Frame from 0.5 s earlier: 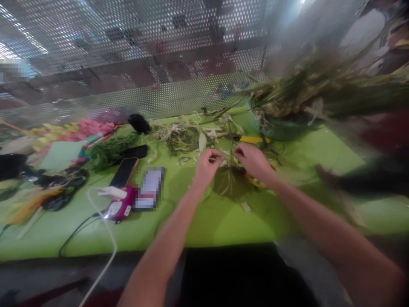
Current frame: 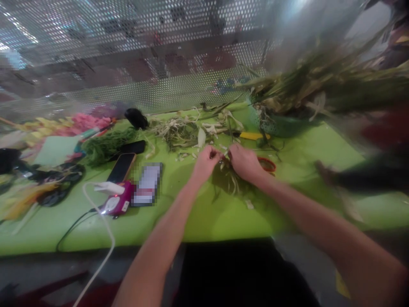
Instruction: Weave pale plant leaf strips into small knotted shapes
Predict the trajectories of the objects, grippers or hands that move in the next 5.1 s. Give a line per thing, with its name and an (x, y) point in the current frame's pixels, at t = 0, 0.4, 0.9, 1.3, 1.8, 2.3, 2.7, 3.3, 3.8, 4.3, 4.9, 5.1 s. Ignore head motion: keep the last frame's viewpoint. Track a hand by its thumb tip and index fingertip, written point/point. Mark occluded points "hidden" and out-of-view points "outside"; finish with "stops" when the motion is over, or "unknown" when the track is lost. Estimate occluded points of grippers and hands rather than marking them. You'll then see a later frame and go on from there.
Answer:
left hand: (222, 155)/(219, 156) (223, 157)/(216, 155) (225, 159)/(223, 157) (224, 158)/(222, 156) (222, 157)/(220, 156) (222, 160)/(220, 157) (222, 161)/(224, 156) (223, 155)/(225, 154) (223, 155)/(225, 155) (222, 154)/(222, 154) (217, 150)/(216, 152) (214, 149)/(213, 151)

